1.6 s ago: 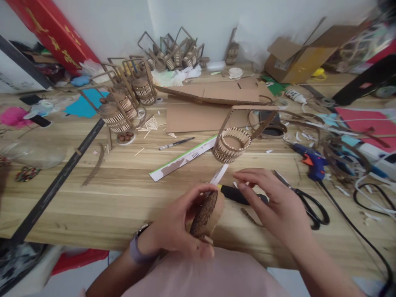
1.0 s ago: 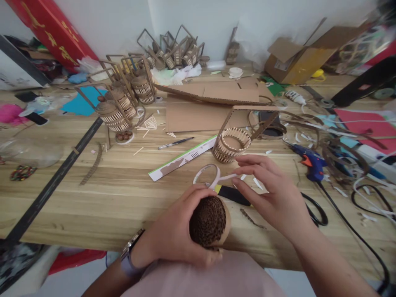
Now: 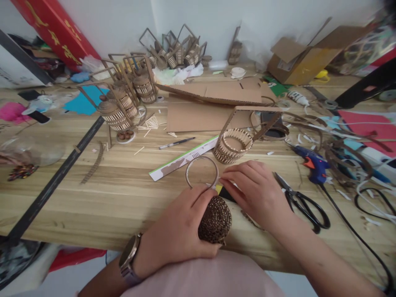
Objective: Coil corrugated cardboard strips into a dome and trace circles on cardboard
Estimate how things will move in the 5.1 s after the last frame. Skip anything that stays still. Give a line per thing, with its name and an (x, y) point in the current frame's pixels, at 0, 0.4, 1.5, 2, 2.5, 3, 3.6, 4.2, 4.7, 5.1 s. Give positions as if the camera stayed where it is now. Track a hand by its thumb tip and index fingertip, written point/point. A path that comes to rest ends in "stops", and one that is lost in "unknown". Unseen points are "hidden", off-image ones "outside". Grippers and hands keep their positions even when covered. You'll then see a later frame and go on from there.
coiled corrugated cardboard disc: (215, 219) (214, 218) (198, 204) (203, 202) (207, 201) (210, 200) (211, 201) (213, 202) stops
thin roll of double-sided tape: (202, 173) (200, 173) (191, 176) stops
small white tape piece: hidden hidden hidden hidden (237, 198) (234, 212) (230, 208) (235, 213) (231, 217) (230, 216)
left hand: (215, 243)/(219, 195) (214, 239)/(216, 193) (209, 227)/(198, 181) (218, 231)/(200, 175) (224, 235)/(206, 177) (223, 235)/(207, 176) (229, 237)/(210, 176) (230, 241)/(211, 177) (230, 243)/(211, 178) (233, 245)/(213, 178)
right hand: (223, 178)/(221, 181) (226, 177)/(220, 168) (227, 207)/(237, 169) (213, 213)/(228, 171) (248, 204)/(241, 200) (241, 204)/(236, 209) (238, 201)/(235, 203) (245, 209)/(240, 213) (238, 211)/(235, 217) (236, 208)/(235, 209)

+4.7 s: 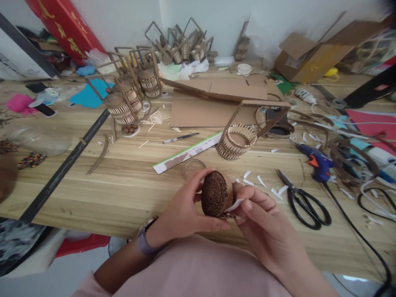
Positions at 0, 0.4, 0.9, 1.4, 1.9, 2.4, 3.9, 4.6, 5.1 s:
coiled corrugated cardboard disc: (217, 194) (217, 194) (217, 194) (218, 194) (218, 194) (219, 195) (216, 198) (209, 185) (211, 187)
small white tape piece: (235, 205) (234, 204) (239, 204) (238, 206) (234, 207) (231, 206) (230, 203) (224, 188) (225, 187)
left hand: (233, 231)/(214, 171) (235, 233)/(216, 171) (232, 231)/(216, 171) (233, 230)/(216, 171) (236, 234)/(218, 172) (232, 231)/(218, 172) (231, 233)/(219, 173) (217, 202)/(204, 162) (217, 201)/(205, 163)
right hand: (243, 199)/(239, 206) (240, 197)/(239, 198) (248, 201)/(243, 205) (246, 204)/(242, 208) (241, 202)/(239, 205) (234, 200)/(237, 201) (221, 214)/(220, 184) (227, 199)/(224, 201) (229, 197)/(225, 201)

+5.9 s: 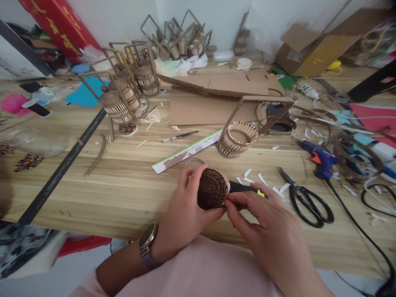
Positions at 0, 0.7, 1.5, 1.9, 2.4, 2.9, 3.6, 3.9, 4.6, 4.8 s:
coiled corrugated cardboard disc: (213, 189) (211, 189) (213, 192) (213, 192) (210, 188) (214, 186) (208, 190) (209, 187) (219, 174) (221, 183)
small white tape piece: (228, 187) (226, 189) (229, 191) (228, 190) (226, 189) (229, 187) (285, 178) (306, 174) stops
left hand: (220, 203)/(208, 166) (219, 204)/(208, 168) (222, 207)/(211, 170) (221, 205)/(209, 168) (217, 203)/(206, 167) (217, 195)/(206, 163) (223, 210)/(207, 173) (228, 209)/(207, 172) (235, 182)/(207, 161) (221, 173)/(212, 162)
right hand: (232, 199)/(227, 203) (233, 200)/(226, 204) (234, 201)/(228, 210) (233, 201)/(226, 208) (234, 202)/(228, 208) (231, 197)/(229, 205) (325, 179)/(321, 178) (337, 175)/(325, 173) (229, 187)/(230, 204) (231, 191)/(230, 206)

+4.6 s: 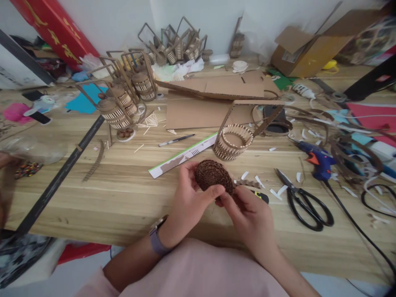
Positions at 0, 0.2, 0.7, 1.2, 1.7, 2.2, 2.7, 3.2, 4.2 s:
coiled corrugated cardboard disc: (213, 178) (215, 187) (212, 200) (210, 191) (208, 223) (209, 227) (217, 233) (217, 240) (213, 209)
left hand: (228, 186)/(202, 165) (213, 177)/(206, 166) (214, 182)/(213, 192) (223, 195)/(209, 172) (229, 231)/(227, 218) (232, 236)/(230, 230) (238, 248)/(239, 239) (236, 250)/(235, 249) (205, 180)/(201, 204)
right hand: (223, 191)/(225, 208) (225, 196)/(225, 211) (223, 205)/(226, 223) (223, 200)/(225, 218) (225, 234)/(226, 252) (239, 231)/(236, 233) (236, 234)/(227, 244) unknown

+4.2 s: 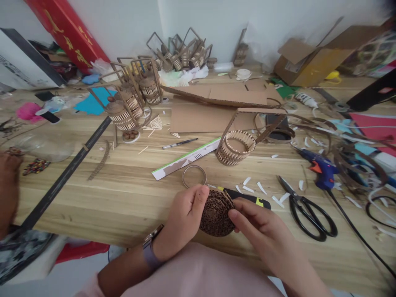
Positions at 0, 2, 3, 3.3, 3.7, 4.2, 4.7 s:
coiled corrugated cardboard disc: (216, 213) (229, 216) (205, 208) (195, 203) stops
black scissors: (306, 209) (306, 209) (306, 209) (306, 209) (302, 207) (382, 226) outside
blue hot glue gun: (321, 167) (346, 161) (324, 169) (319, 167) (315, 169) stops
black and yellow utility knife: (244, 199) (244, 199) (244, 199) (249, 201) (236, 198) (212, 180) (212, 180)
bunch of white tape backing scraps: (260, 188) (260, 188) (260, 188) (260, 188) (260, 188) (269, 198) (270, 199)
left hand: (208, 183)/(203, 207) (236, 241)/(232, 198) (200, 220)/(213, 194) (230, 205)/(234, 199) (215, 188)/(223, 193) (285, 253)/(271, 198) (282, 211)/(265, 174)
right hand: (227, 208)/(230, 223) (340, 168)/(335, 171) (308, 175)/(308, 174) (313, 175)/(317, 176) (307, 216)/(299, 214) (394, 232)/(383, 232) (268, 170)/(273, 156)

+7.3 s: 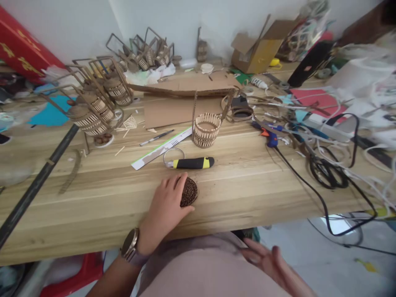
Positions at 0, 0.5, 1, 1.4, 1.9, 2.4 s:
coiled corrugated cardboard disc: (187, 191) (191, 189) (192, 184) (199, 175) (188, 169) (182, 168)
blue hot glue gun: (267, 134) (267, 134) (279, 130) (296, 122) (237, 145) (231, 161)
left hand: (187, 207)/(187, 176) (195, 198)/(186, 169) (198, 193)/(189, 166) (201, 182)/(200, 164) (196, 186)/(195, 153) (197, 178)/(191, 151)

